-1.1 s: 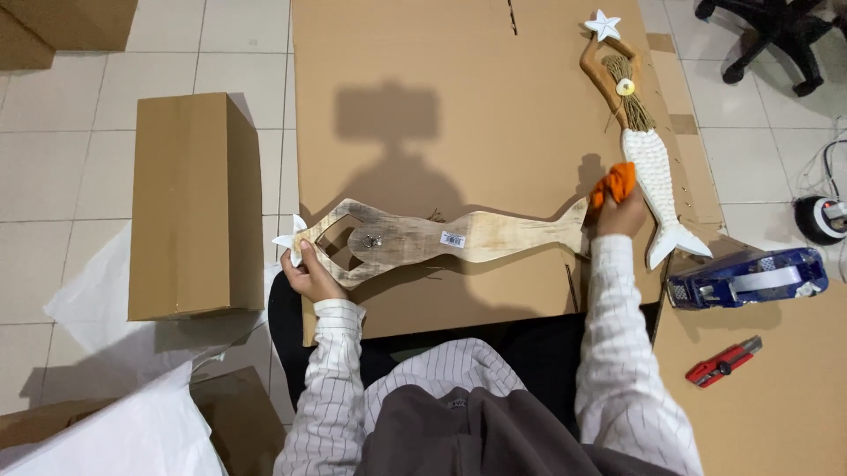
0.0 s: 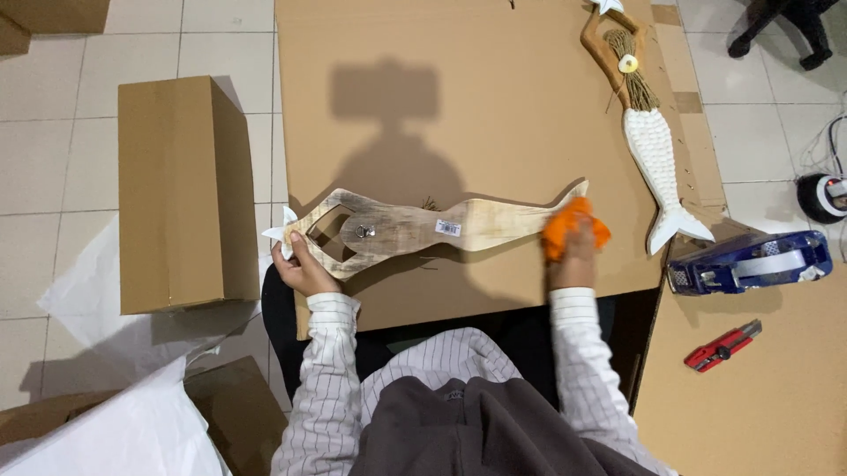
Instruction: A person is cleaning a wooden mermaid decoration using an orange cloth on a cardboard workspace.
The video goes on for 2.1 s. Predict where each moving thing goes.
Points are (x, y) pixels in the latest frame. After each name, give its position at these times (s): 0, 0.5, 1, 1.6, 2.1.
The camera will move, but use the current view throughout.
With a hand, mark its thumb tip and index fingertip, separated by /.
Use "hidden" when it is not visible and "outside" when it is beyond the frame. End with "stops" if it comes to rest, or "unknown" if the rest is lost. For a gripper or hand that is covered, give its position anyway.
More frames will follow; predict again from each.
orange cloth: (574, 227) (605, 249) (509, 212) (395, 222) (417, 229)
right hand: (560, 246)/(569, 223) (604, 249)/(609, 242) (497, 230)/(494, 202) (383, 257)/(380, 239) (393, 259)/(391, 237)

